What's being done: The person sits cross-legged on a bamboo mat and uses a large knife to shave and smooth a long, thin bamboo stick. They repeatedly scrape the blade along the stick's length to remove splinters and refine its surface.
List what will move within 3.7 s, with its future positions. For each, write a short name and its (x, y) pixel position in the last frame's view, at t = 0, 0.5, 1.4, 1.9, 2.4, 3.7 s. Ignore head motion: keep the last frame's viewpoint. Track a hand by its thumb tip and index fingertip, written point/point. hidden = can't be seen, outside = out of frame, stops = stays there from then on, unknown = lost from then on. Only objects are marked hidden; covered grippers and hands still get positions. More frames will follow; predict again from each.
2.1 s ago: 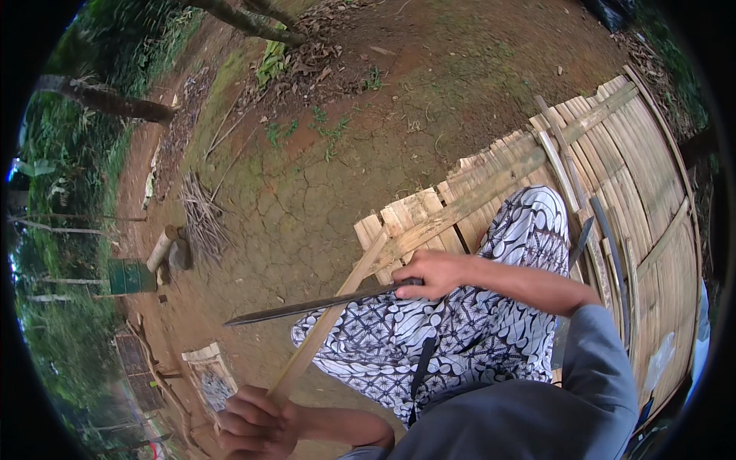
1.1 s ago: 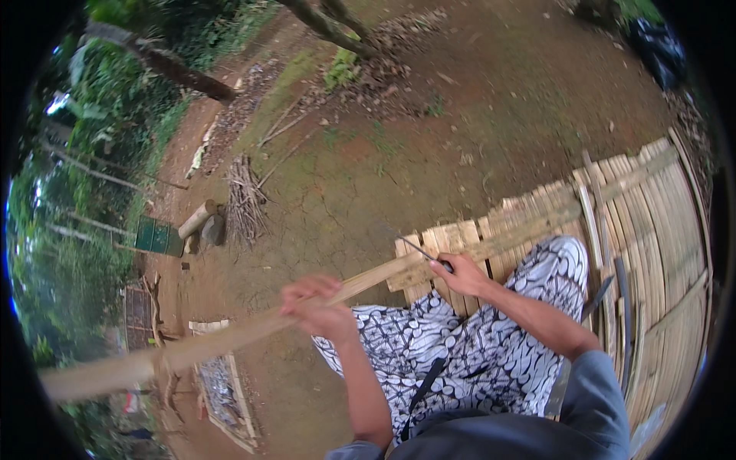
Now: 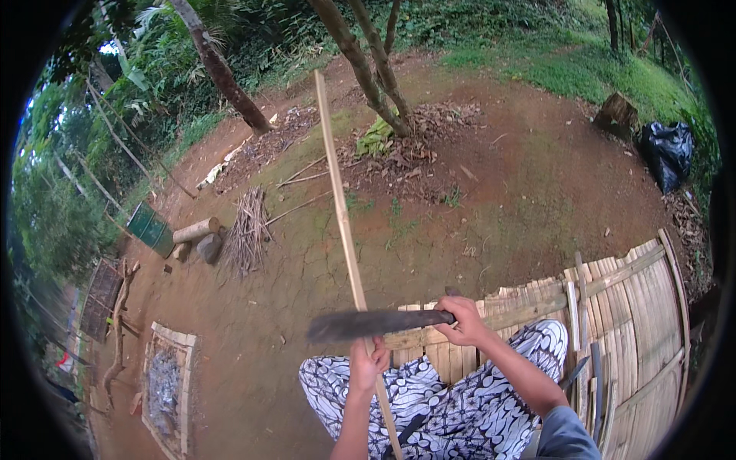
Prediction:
machete with dark blade and wooden handle: (393, 321) (392, 332) (391, 352) (387, 352) (385, 358) (393, 357)
long thin bamboo strip: (354, 276) (384, 293) (388, 304) (376, 316) (375, 312) (384, 317)
left hand: (353, 328)/(379, 347) (379, 340)/(397, 360) (385, 354)/(402, 368) (375, 374)/(395, 389) (375, 378)/(395, 393) (380, 387)/(404, 400)
right hand: (432, 328)/(439, 316) (420, 348)/(432, 332) (418, 360)/(434, 343) (412, 360)/(428, 346) (414, 366)/(428, 348) (417, 365)/(434, 351)

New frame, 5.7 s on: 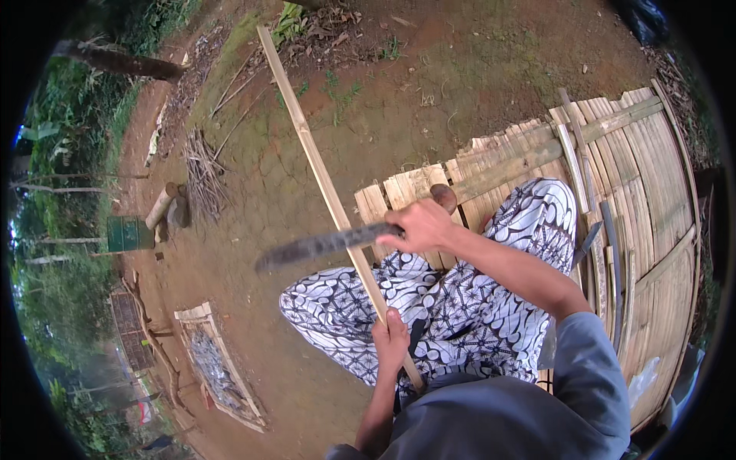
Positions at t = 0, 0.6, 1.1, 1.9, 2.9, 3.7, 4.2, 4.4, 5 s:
machete with dark blade and wooden handle: (351, 238) (367, 290) (366, 291) (364, 175) (372, 273) (360, 201) (367, 238) (366, 226) (380, 160)
long thin bamboo strip: (342, 222) (344, 212) (342, 212) (355, 199) (360, 203) (353, 195) (342, 198) (343, 196) (365, 218)
left hand: (390, 310)/(399, 324) (391, 311)/(402, 326) (391, 312)/(401, 330) (402, 315)/(409, 336) (402, 316)/(411, 329) (397, 318)/(404, 339) (387, 316)/(394, 336) (382, 316)/(387, 337) (367, 339)/(373, 352)
right hand: (379, 244)/(398, 227) (390, 283)/(399, 254) (389, 277)/(401, 249) (397, 197)/(420, 189) (394, 255)/(412, 227) (397, 217)/(417, 201) (398, 234)/(414, 211) (397, 224)/(415, 201) (400, 186)/(426, 179)

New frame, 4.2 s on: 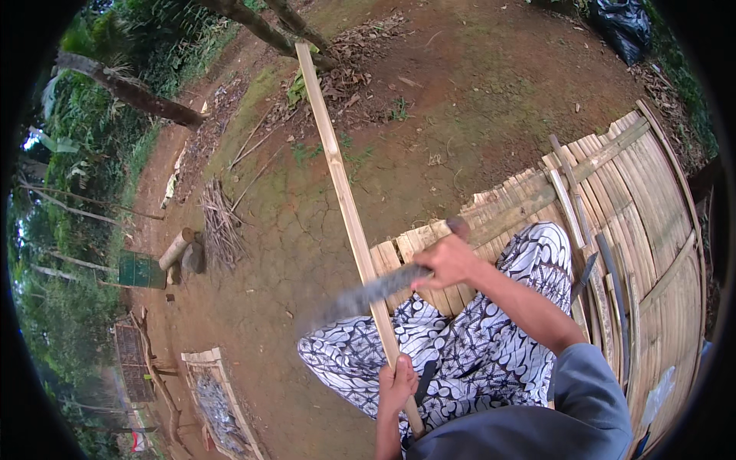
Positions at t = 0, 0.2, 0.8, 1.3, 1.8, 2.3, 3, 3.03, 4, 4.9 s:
machete with dark blade and wooden handle: (383, 286) (382, 275) (394, 217) (400, 210) (369, 342) (374, 356) (365, 343) (363, 336) (369, 359) (369, 366)
long thin bamboo strip: (361, 251) (362, 249) (381, 269) (382, 260) (347, 264) (363, 266) (348, 271) (350, 272) (348, 277) (349, 286)
left hand: (402, 355)/(408, 373) (397, 355)/(401, 375) (382, 378)/(388, 390) (374, 394)/(381, 404) (372, 356)/(373, 352) (384, 357)/(388, 360) (380, 359)/(373, 355) (382, 360)/(374, 356) (387, 362)/(381, 359) (392, 361)/(380, 356)
right hand: (411, 282)/(425, 261) (410, 273)/(425, 252) (412, 239)/(434, 232) (417, 231)/(434, 232) (398, 336)/(406, 312) (399, 344)/(408, 319) (399, 338)/(408, 316) (398, 335)/(407, 312) (397, 348)/(407, 320) (400, 359)/(408, 333)

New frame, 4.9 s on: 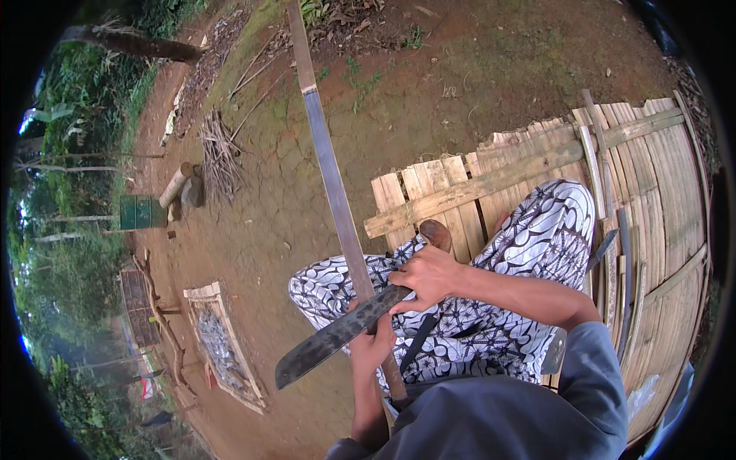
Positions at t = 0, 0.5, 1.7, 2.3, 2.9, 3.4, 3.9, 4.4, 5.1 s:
machete with dark blade and wooden handle: (361, 317) (359, 160) (388, 200) (449, 172) (455, 161) (456, 163) (453, 166) (452, 170) (454, 160)
long thin bamboo strip: (344, 224) (360, 249) (240, 355) (308, 361) (389, 334) (389, 329) (387, 328) (386, 331) (378, 326)
left hand: (387, 313)/(374, 306) (402, 330)/(394, 324) (301, 326)/(303, 330) (368, 306)/(363, 299) outside outside outside outside (411, 306)/(388, 294)
right hand: (395, 312)/(407, 283) (403, 196)/(419, 201) (427, 285)/(415, 256) (440, 182)/(433, 184) (438, 175)/(430, 182) (439, 174)/(433, 182) (437, 175)/(432, 185) (435, 177)/(431, 185) (438, 171)/(437, 181)

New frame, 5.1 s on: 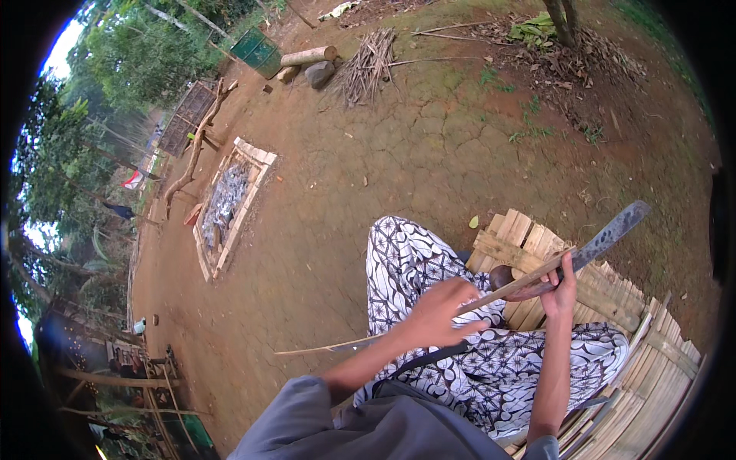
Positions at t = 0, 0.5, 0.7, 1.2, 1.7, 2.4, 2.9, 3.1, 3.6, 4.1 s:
machete with dark blade and wooden handle: (584, 255) (582, 239) (556, 242) (487, 251) (489, 247) (453, 296) (496, 233) (440, 309) (473, 294) (468, 285)
long thin bamboo strip: (435, 319) (430, 308) (431, 299) (438, 329) (434, 304) (450, 281) (447, 269) (451, 277) (462, 302) (446, 305)
left hand: (486, 327)/(478, 304) (441, 308)/(441, 300) (443, 293)/(443, 290) (445, 328)/(442, 329) (441, 315)/(444, 291) (442, 311)/(444, 304) (436, 316)/(442, 300) (439, 314)/(443, 296) (458, 322)/(463, 307) (439, 307)/(447, 318)
right hand: (569, 251)/(562, 256) (565, 251)/(546, 249) (517, 273)/(513, 276) (499, 286)/(511, 287) (502, 286)/(512, 284) (479, 314)/(494, 296) (501, 279)/(513, 282) (474, 316)/(494, 303) (501, 294)/(513, 287) (488, 303)/(507, 296)

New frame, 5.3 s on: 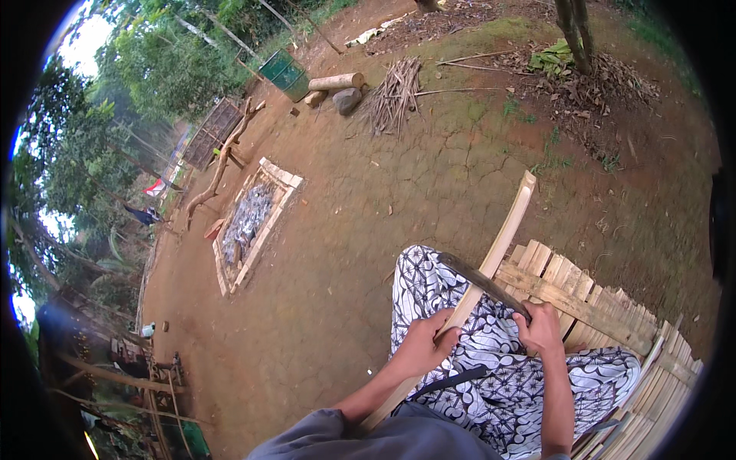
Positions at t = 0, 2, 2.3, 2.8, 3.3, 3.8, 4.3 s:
machete with dark blade and wooden handle: (492, 289) (482, 310) (506, 271) (473, 314) (477, 300) (505, 265) (474, 304)
long thin bamboo strip: (462, 312) (487, 323) (468, 312) (450, 287) (440, 295) (447, 299) (456, 311)
left hand: (456, 332)/(460, 317) (480, 342)/(485, 330) (469, 334)/(470, 325) (445, 316)/(443, 311) (434, 329)/(431, 327) (438, 339)/(435, 339) (449, 346)/(442, 344)

